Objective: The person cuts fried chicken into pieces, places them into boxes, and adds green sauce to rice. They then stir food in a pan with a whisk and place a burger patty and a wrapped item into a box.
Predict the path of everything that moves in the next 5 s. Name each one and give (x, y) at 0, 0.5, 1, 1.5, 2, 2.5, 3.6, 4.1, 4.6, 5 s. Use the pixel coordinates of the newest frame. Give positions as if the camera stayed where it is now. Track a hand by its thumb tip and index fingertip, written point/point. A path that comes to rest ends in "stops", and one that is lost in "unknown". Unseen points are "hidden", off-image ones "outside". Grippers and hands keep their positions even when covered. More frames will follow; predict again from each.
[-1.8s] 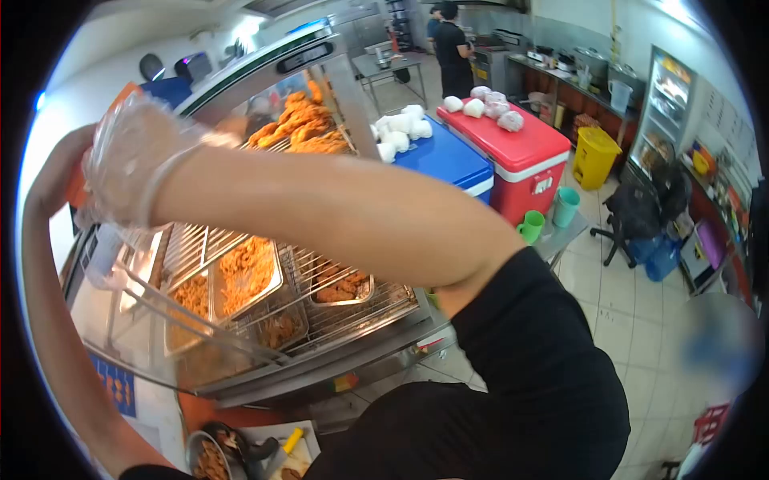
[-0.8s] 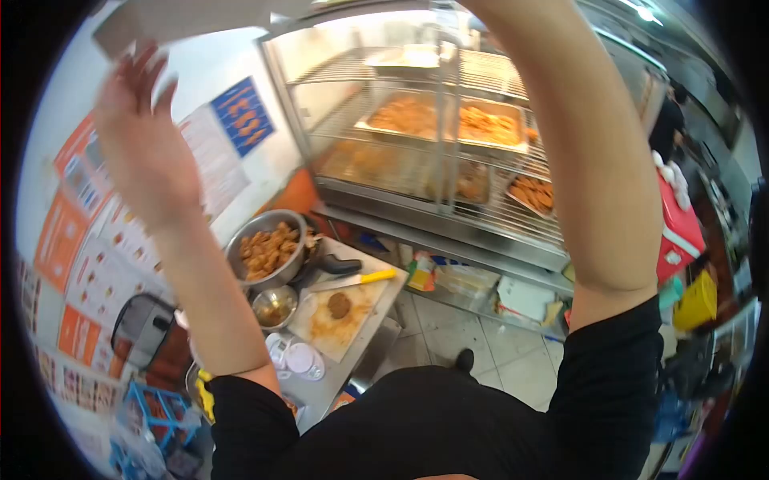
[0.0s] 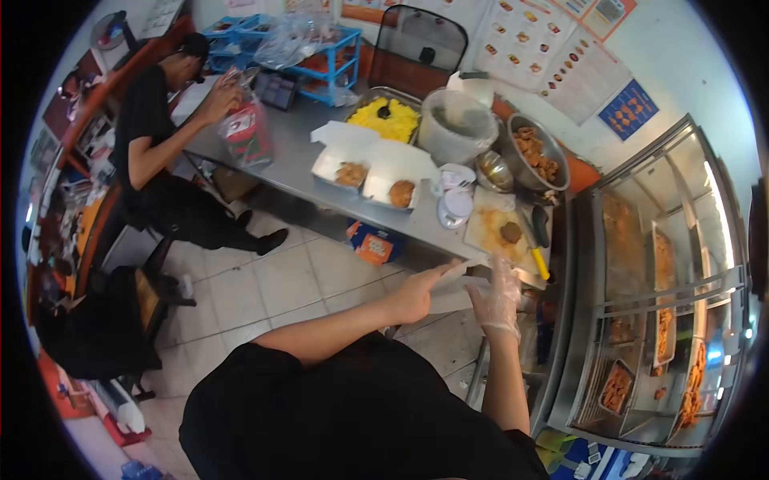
blue and orange takeout box: (454, 290) (361, 330) (208, 291) (178, 305) (226, 316) (318, 241) (256, 215) (258, 213) (255, 221) (236, 202)
left hand: (430, 291)/(454, 258) (360, 337)/(349, 296) (144, 289)/(164, 277) (149, 313)/(146, 297) (200, 331)/(199, 309) (303, 262)/(292, 234) (229, 195)/(245, 180) (227, 193)/(231, 190) (240, 194)/(246, 187) (225, 191)/(225, 197)
right hand: (475, 283)/(497, 253) (376, 319)/(379, 311) (209, 266)/(215, 263) (164, 304)/(173, 299) (243, 320)/(230, 304) (341, 235)/(344, 238) (246, 214)/(248, 218) (254, 214)/(259, 215) (246, 224)/(255, 218) (237, 186)/(241, 178)

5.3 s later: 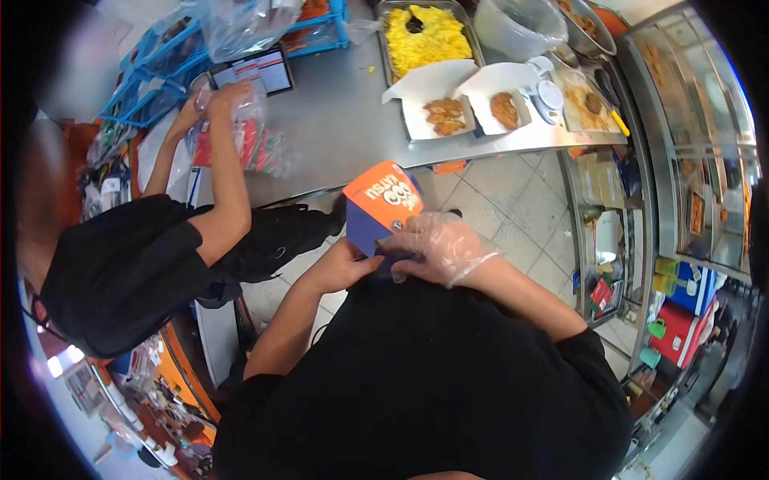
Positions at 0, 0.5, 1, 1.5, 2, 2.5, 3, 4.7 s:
blue and orange takeout box: (382, 218) (375, 179) (356, 117) stops
yellow-handled knife: (610, 110) (610, 110) (610, 110) (604, 97) (599, 134) (604, 147) (561, 121) (596, 102)
brown burger patty: (592, 103) (592, 103) (592, 103) (592, 103) (595, 104) (607, 106) (531, 76) hidden
left hand: (382, 254)/(384, 248) (372, 198)/(369, 201) (374, 131)/(365, 115) (603, 103)/(605, 93) (592, 109)/(595, 92) (606, 114)/(605, 94) (539, 94)/(518, 60) (480, 178)/(469, 158)
right hand: (402, 264)/(393, 238) (461, 177)/(453, 167) (621, 135)/(624, 131) (625, 121)/(622, 117) (611, 159)/(604, 165) (616, 161)/(609, 168) (588, 131)/(586, 144) (602, 124)/(608, 122)

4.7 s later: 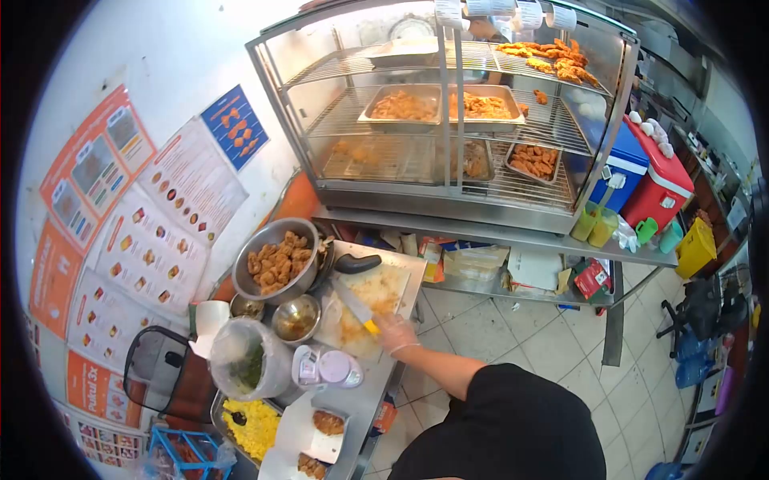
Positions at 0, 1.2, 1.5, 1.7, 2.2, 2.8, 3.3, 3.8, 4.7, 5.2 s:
printed order receipt: (505, 12) (489, 13) (466, 152) (413, 349) (495, 312) (621, 247) (598, 205) (593, 220) outside outside
round paper-wrapped rice portion: hidden hidden hidden hidden hidden hidden hidden hidden (558, 455) outside
left hand: outside/(346, 478) (410, 407)/(400, 407) (410, 411)/(403, 411) (414, 385)/(424, 381) (496, 295)/(497, 279) (636, 217)/(631, 209) (610, 185)/(602, 178) (601, 214)/(580, 201) outside outside
right hand: (378, 326)/(380, 311) (500, 16)/(495, 15) (480, 141)/(470, 143) (412, 342)/(405, 343) (526, 332)/(522, 330) (637, 282)/(633, 296) (622, 235)/(619, 248) (653, 130)/(651, 126) (540, 462)/(535, 463) outside

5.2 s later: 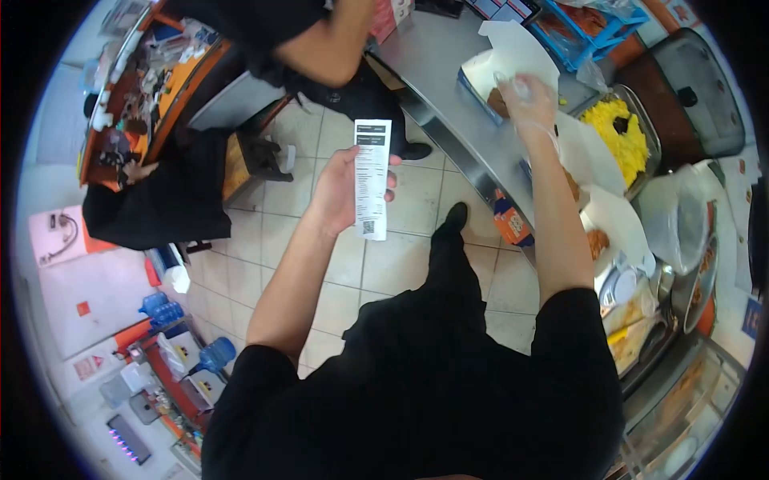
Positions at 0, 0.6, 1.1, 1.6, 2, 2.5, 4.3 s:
blue and orange takeout box: (499, 84) (499, 81) (488, 78) (483, 71) stops
printed order receipt: (371, 180) (416, 80) (426, 86) (435, 91) stops
round paper-wrapped rice portion: (519, 90) (480, 60) stops
portion of leafy greens: hidden hidden hidden hidden (658, 192) (657, 181) (462, 76)
left hand: (357, 147)/(388, 149) (415, 51)/(433, 59) (453, 78)/(443, 49) (392, 92)/(393, 73) (383, 238)/(381, 234) (432, 216)/(426, 210) (329, 198)/(335, 211)
right hand: (501, 88)/(517, 81) (474, 97)/(480, 82) (472, 99)/(472, 86) (696, 207)/(695, 212) (675, 210)/(676, 213) (677, 187)/(672, 196) (694, 161)/(693, 152)

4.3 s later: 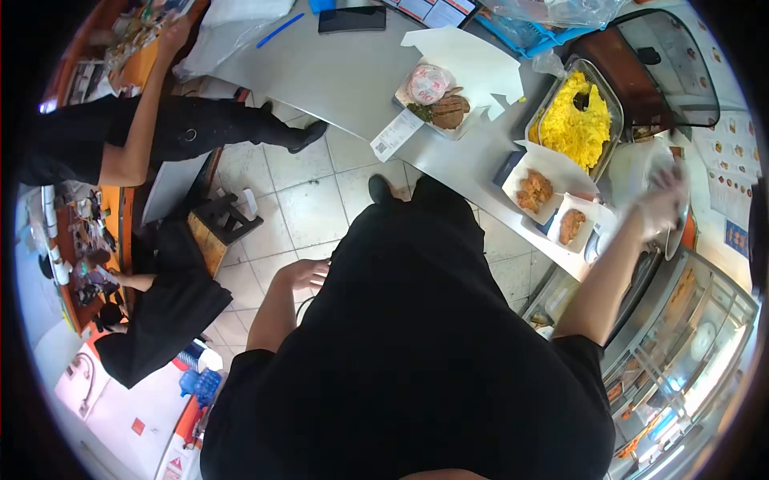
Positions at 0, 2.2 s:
left hand: (328, 259)/(336, 265) (272, 179)/(275, 181)

